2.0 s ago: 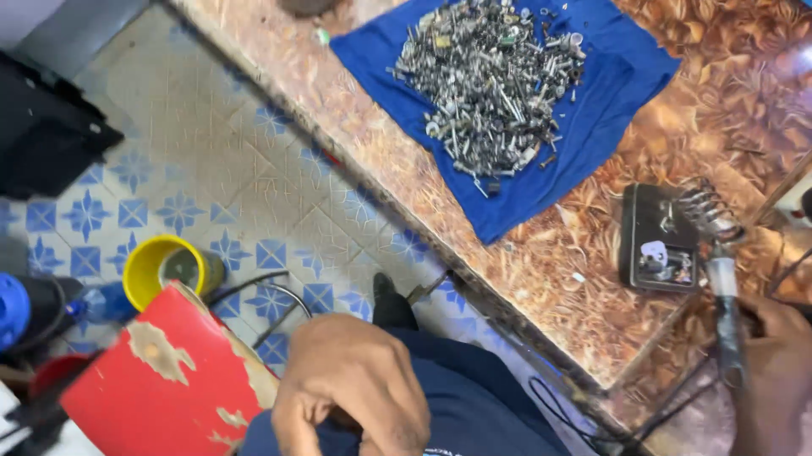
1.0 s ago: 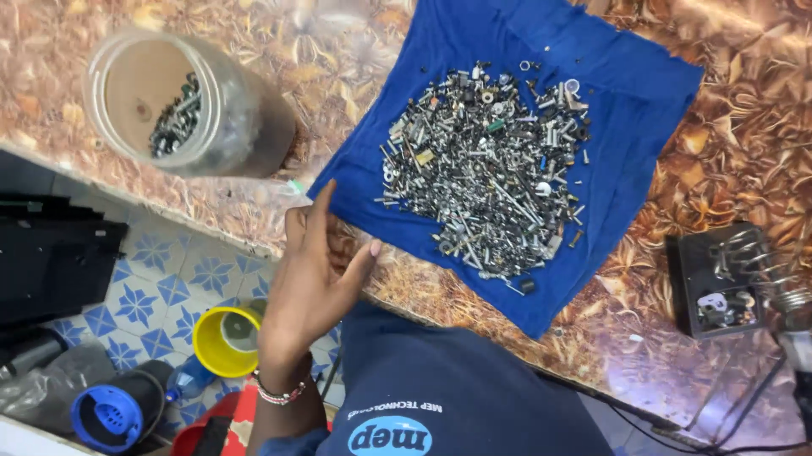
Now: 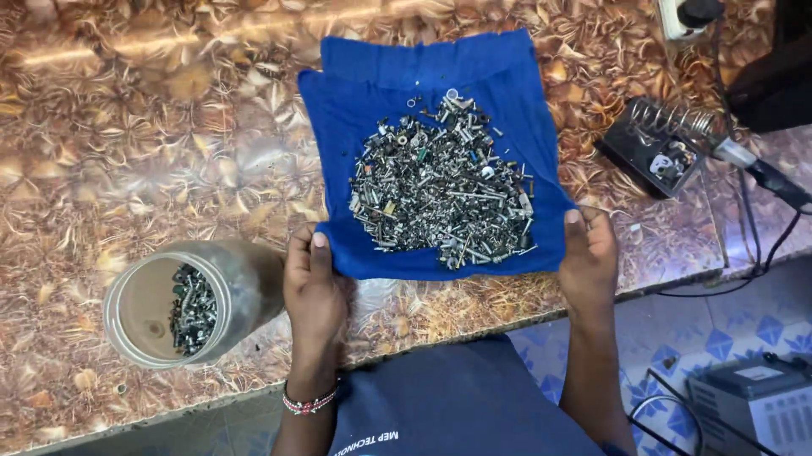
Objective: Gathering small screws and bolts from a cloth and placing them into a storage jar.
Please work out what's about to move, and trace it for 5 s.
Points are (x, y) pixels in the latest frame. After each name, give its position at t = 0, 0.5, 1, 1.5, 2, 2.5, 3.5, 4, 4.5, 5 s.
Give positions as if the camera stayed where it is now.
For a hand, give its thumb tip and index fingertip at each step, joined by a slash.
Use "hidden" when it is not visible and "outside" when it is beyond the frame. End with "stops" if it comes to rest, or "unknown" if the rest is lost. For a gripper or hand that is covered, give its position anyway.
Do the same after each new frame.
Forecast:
handful of screws and bolts: hidden hidden (463, 182) (454, 177) (454, 178) (457, 179) (157, 294) (129, 309) (130, 316) (116, 333)
left hand: (317, 239)/(327, 234) (348, 277)/(327, 252) (441, 199)/(433, 154) (432, 188)/(428, 147) (401, 172)/(427, 135) (393, 164)/(427, 146) (16, 366)/(34, 313) (8, 349)/(34, 295) outside/(11, 311) outside
right hand: (572, 213)/(566, 216) (586, 212)/(590, 210) (494, 179)/(482, 145) (470, 166)/(458, 141) (490, 151)/(459, 137) (496, 146)/(468, 143) (181, 216)/(157, 229) (103, 253)/(85, 262) (109, 266)/(98, 273) (96, 280)/(94, 280)

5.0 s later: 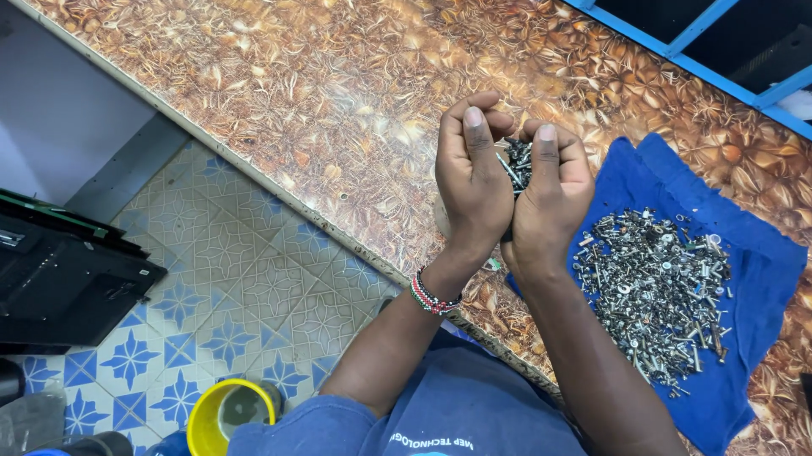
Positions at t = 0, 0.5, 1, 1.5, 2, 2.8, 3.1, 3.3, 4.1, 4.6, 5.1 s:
blue cloth: (670, 285) (670, 285) (670, 285) (670, 285) (653, 279) (639, 279) (645, 280) (640, 283) (648, 289) (648, 293) (639, 294)
handful of screws and bolts: (515, 165) (507, 183) (501, 184) hidden hidden hidden hidden hidden hidden hidden hidden
left hand: (466, 113)/(491, 96) (451, 110)/(493, 96) (429, 100)/(475, 97) (556, 234)/(569, 244) (649, 185)/(655, 150) (657, 189)/(662, 173) (652, 181)/(658, 175) (653, 182)/(659, 175) (669, 166)/(666, 159) (670, 193)/(691, 179) (663, 200)/(667, 192)
right hand: (550, 131)/(536, 130) (562, 122)/(543, 123) (544, 121)/(522, 125) (671, 229)/(651, 211) (780, 306)/(793, 293) (738, 227)/(745, 223) (723, 217)/(726, 205) (699, 214)/(701, 212) (811, 275)/outside (798, 280)/(796, 276) (739, 267)/(740, 265)

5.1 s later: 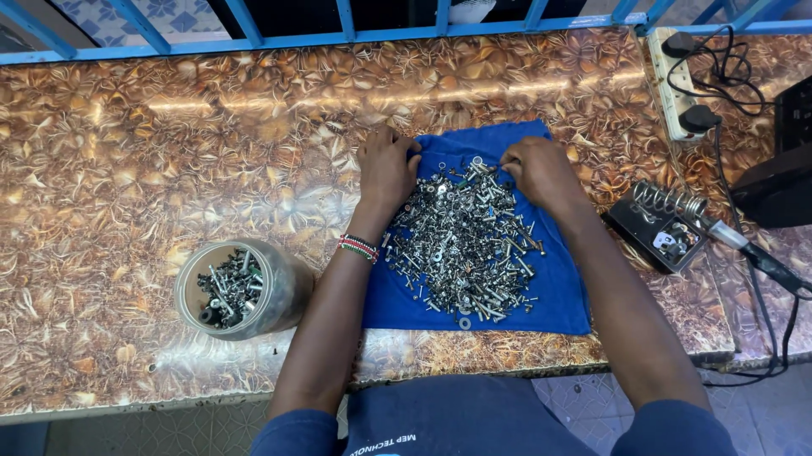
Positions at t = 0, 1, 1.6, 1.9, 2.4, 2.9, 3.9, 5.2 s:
left hand: (418, 160)/(415, 152) (468, 158)/(464, 151) (463, 156)/(462, 154) (466, 159)/(465, 152) (472, 160)/(470, 153) (477, 159)/(477, 153) (473, 162)/(486, 154) (472, 148)/(480, 138)
right hand: (506, 169)/(505, 167) (513, 164)/(511, 160) (507, 171)/(514, 166) (513, 177)/(510, 167) (518, 163)/(512, 158) (517, 188)/(514, 174) (514, 176)/(504, 165) (480, 168)/(481, 164)

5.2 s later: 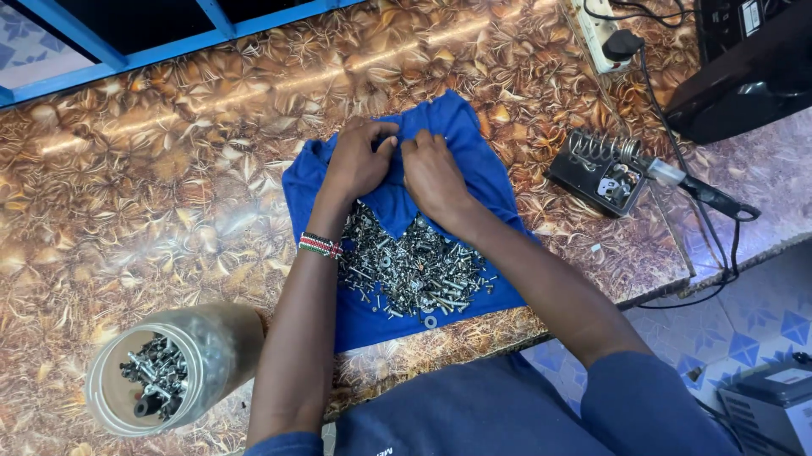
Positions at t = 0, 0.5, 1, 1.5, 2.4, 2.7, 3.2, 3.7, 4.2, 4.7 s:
blue cloth: (406, 222) (399, 226) (401, 239) (401, 239) (401, 239) (405, 233) (403, 226) (411, 226) (407, 229) (405, 231)
few small screws and washers: hidden hidden hidden (414, 167) (436, 182) hidden hidden hidden hidden hidden
left hand: (396, 140)/(402, 126) (416, 155)/(413, 154) (417, 135)/(448, 152) (384, 128)/(402, 152) (396, 138)/(399, 149) (399, 147)/(405, 141) (392, 159)/(390, 161) (386, 155)/(387, 154) (385, 153)/(385, 150) (401, 156)/(377, 146)
right hand: (411, 159)/(411, 154) (414, 160)/(417, 164) (415, 158)/(415, 152) (421, 163)/(413, 154) (434, 191)/(423, 175) (441, 197)/(429, 185) (416, 170)/(415, 167) (442, 140)/(436, 136) (441, 157)/(436, 148) (411, 171)/(406, 162)

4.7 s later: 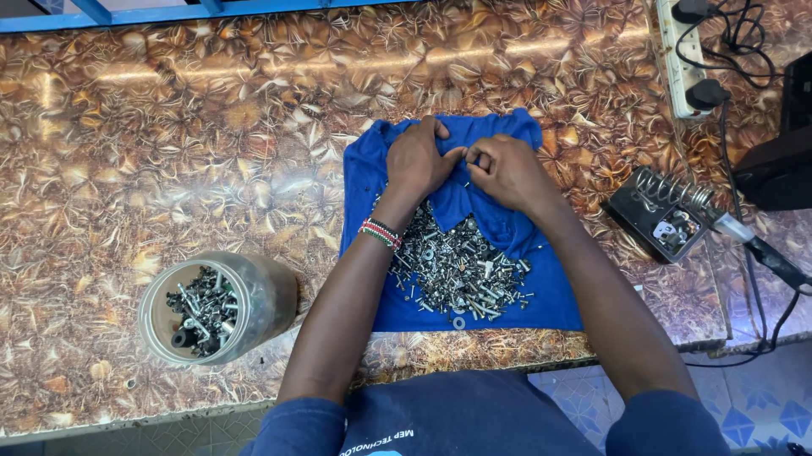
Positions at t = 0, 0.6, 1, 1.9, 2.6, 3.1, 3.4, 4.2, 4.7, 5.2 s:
left hand: (464, 152)/(442, 137) (465, 149)/(440, 137) (464, 151)/(439, 138) (466, 150)/(441, 139) (460, 150)/(442, 139) (461, 144)/(440, 138) (460, 141)/(441, 139) (451, 197)/(454, 192) (423, 190)/(424, 165) (431, 206)/(436, 179)
right hand: (470, 169)/(467, 159) (487, 183)/(480, 173) (486, 182)/(483, 176) (512, 172)/(501, 160) (531, 152)/(524, 142) (472, 188)/(470, 179) (525, 178)/(498, 168) (529, 233)/(523, 226) (523, 225)/(512, 207) (485, 225)/(465, 198)

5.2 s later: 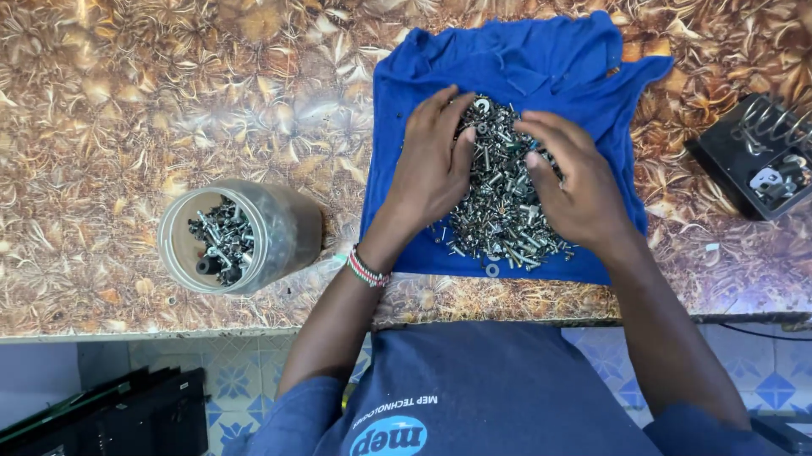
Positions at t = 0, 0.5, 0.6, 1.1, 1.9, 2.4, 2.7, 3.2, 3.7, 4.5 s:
handful of screws and bolts: (500, 171) (495, 191) (497, 188) (503, 172) (502, 164) (533, 156) (522, 159) (354, 188) (150, 269) (138, 317)
left hand: (469, 135)/(477, 102) (473, 182)/(491, 137) (460, 179)/(487, 139) (475, 150)/(503, 120) (459, 145)/(490, 108) (485, 126)/(525, 91) (461, 112)/(521, 101) (222, 182)/(305, 136) (74, 243)/(94, 193) outside/(38, 199)
right hand: (532, 160)/(512, 126) (516, 183)/(493, 149) (536, 176)/(512, 144) (520, 152)/(504, 126) (532, 139)/(519, 114) (579, 126)/(553, 112) (586, 116)/(552, 113) (403, 102)/(381, 119) (96, 200)/(76, 221) (94, 251)/(75, 259)

